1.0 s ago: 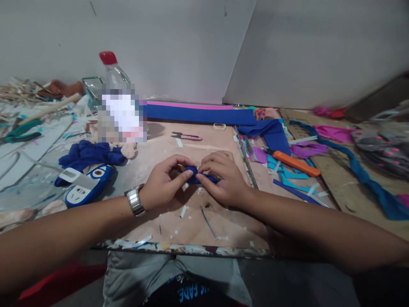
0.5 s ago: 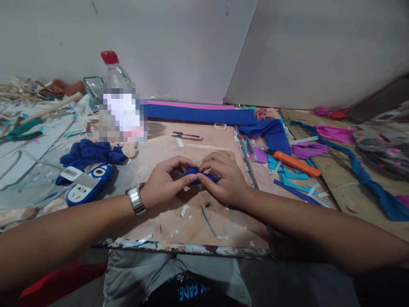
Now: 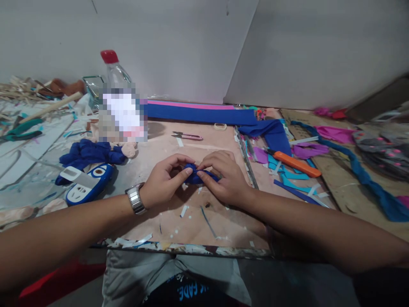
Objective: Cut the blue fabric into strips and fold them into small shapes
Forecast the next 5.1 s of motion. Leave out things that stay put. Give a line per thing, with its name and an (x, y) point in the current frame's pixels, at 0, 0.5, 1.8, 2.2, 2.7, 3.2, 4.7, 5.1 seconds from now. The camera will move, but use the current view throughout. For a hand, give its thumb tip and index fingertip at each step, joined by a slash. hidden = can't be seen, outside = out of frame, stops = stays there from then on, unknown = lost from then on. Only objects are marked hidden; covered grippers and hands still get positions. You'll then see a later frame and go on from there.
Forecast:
left hand: (193, 169)/(194, 164) (196, 170)/(194, 166) (193, 168)/(193, 162) (193, 168)/(191, 161) (196, 171)/(195, 167) (185, 169)/(189, 163) (193, 171)/(192, 165) (192, 169)/(191, 166)
right hand: (198, 172)/(199, 171) (198, 171)/(201, 170) (197, 171)/(200, 170) (196, 172)/(200, 171) (197, 175)/(191, 162) (203, 168)/(200, 161) (193, 179)/(194, 168) (196, 174)/(199, 173)

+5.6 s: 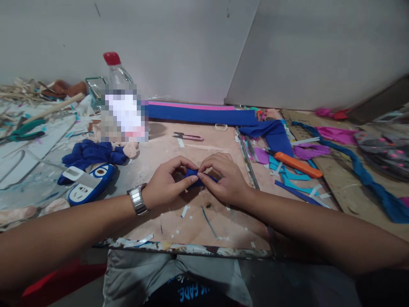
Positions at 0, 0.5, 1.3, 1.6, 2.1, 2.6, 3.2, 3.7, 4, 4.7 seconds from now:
left hand: (200, 178)/(196, 170) (195, 171)/(194, 166) (193, 171)/(197, 166) (191, 172)/(196, 166) (191, 173)/(198, 166) (189, 170)/(195, 162) (191, 173)/(197, 164) (195, 174)/(197, 162) (193, 170)/(194, 160) (195, 175)/(198, 162)

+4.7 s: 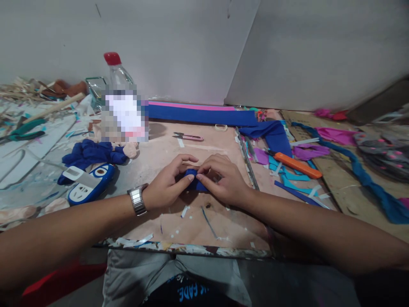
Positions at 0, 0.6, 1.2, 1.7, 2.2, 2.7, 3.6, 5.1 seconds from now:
small folded blue fabric piece: (195, 179) (192, 181) (194, 177) (199, 169) (201, 167) (199, 167) (198, 172) (194, 176)
left hand: (195, 175)/(198, 162) (196, 184)/(194, 147) (196, 186)/(201, 154) (198, 174)/(195, 157) (193, 165)/(187, 169) (191, 165)/(189, 168) (198, 173)/(194, 163) (195, 167)/(192, 164)
right hand: (197, 175)/(200, 175) (195, 183)/(186, 173) (200, 177)/(194, 170) (203, 172)/(201, 160) (205, 170)/(205, 159) (205, 172)/(204, 161) (200, 172)/(199, 164) (199, 177)/(202, 172)

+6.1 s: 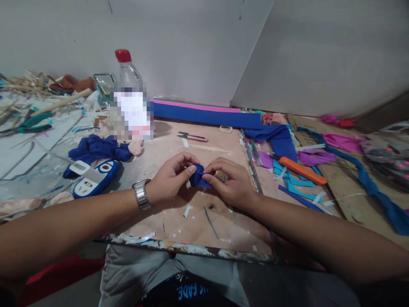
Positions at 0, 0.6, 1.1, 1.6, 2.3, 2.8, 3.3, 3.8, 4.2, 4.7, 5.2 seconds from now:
small folded blue fabric piece: (199, 176) (200, 177) (199, 176) (197, 178) (200, 166) (201, 170) stops
left hand: (200, 167)/(198, 165) (202, 172)/(201, 169) (200, 171)/(203, 167) (201, 170)/(204, 161) (199, 172)/(197, 156) (204, 176)/(201, 178) (206, 183)/(202, 188) (204, 180)/(203, 180) (204, 178)/(201, 185) (201, 176)/(201, 185) (200, 173)/(194, 186)
right hand: (202, 176)/(204, 176) (202, 175)/(207, 177) (203, 173)/(206, 174) (199, 178)/(203, 172) (204, 172)/(206, 162) (202, 173)/(203, 162) (202, 176)/(203, 160) (201, 175)/(200, 173) (200, 176)/(201, 176) (200, 175)/(200, 175) (199, 177)/(202, 179)

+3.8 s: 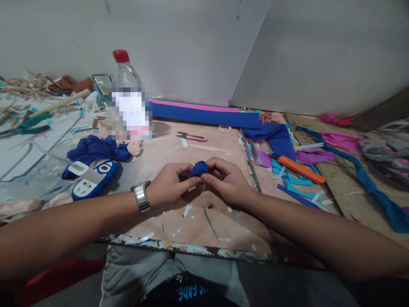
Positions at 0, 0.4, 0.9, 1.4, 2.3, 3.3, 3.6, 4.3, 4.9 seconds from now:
left hand: (204, 180)/(202, 180) (203, 177)/(201, 185) (200, 176)/(200, 185) (199, 173)/(193, 186) (200, 172)/(198, 181) (203, 179)/(200, 188) (201, 174)/(197, 187) (200, 166)/(203, 175) (199, 171)/(201, 175)

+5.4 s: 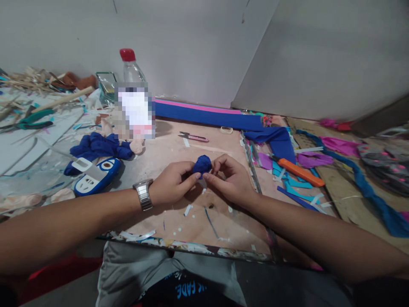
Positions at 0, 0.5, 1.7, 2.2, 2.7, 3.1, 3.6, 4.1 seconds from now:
small folded blue fabric piece: (203, 165) (202, 167) (203, 180) (204, 180) (204, 182) stops
right hand: (203, 174)/(216, 173) (203, 176)/(210, 163) (199, 180)/(206, 179) (202, 174)/(206, 174) (202, 173)/(203, 171) stops

